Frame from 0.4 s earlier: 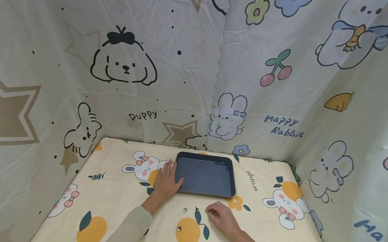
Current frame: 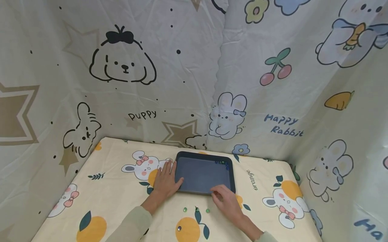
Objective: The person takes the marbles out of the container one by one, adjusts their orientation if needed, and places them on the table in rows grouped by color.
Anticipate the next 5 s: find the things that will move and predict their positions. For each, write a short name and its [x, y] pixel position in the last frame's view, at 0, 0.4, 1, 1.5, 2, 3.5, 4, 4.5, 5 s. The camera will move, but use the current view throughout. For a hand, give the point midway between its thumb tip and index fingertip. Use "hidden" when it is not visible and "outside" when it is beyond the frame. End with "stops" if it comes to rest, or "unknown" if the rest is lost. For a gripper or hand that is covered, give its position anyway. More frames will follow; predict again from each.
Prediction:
green glass marble: hidden hidden hidden hidden hidden [221, 186] [218, 207] [218, 209] [217, 210]
right hand: [210, 190] [214, 169] [218, 162] [218, 162] [218, 162] [219, 185] [217, 204] stops

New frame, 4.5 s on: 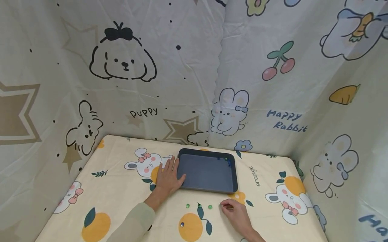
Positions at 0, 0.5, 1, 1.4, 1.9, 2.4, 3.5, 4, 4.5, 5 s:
green glass marble: [226, 159] [226, 159] [226, 159] [226, 159] [225, 159] [224, 159] [225, 161] [229, 181] [229, 201] [228, 207]
right hand: [220, 203] [219, 204] [221, 194] [223, 171] [222, 158] [223, 158] [223, 160] [227, 181] [228, 200] [227, 206]

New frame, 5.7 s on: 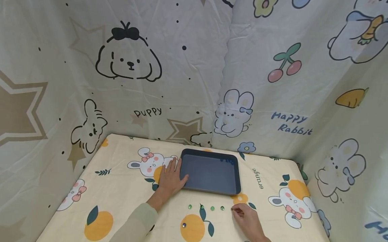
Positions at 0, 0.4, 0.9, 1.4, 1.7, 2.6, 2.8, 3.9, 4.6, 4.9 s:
blue glass marble: hidden hidden [221, 160] [221, 160] [221, 160] [221, 160] [221, 160] [222, 168] [204, 208] [201, 217]
right hand: [231, 208] [231, 208] [234, 197] [225, 172] [223, 164] [220, 158] [219, 159] [220, 167] [204, 207] [200, 216]

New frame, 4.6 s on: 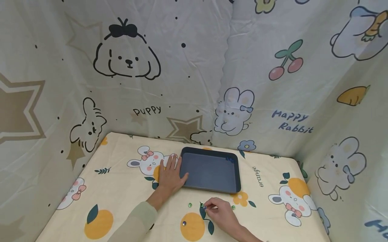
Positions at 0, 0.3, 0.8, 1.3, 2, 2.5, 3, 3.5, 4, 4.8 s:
blue glass marble: [204, 207] [201, 215] [199, 221] stops
right hand: [204, 205] [200, 215] [198, 220] [197, 220] [198, 215] [216, 183] [225, 164] [225, 157] stops

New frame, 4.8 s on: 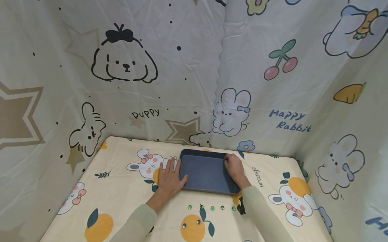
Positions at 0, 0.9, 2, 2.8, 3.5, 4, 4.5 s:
blue glass marble: hidden [218, 193] [212, 221] stops
right hand: [225, 158] [217, 191] [210, 219] [209, 221] [218, 194] [226, 171] [228, 168]

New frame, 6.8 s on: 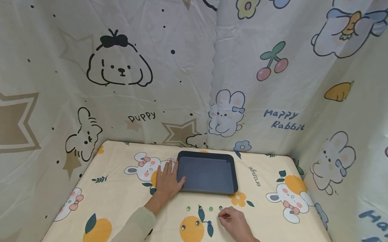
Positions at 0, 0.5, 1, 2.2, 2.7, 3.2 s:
right hand: [217, 214] [217, 216] [217, 215] [223, 161] stops

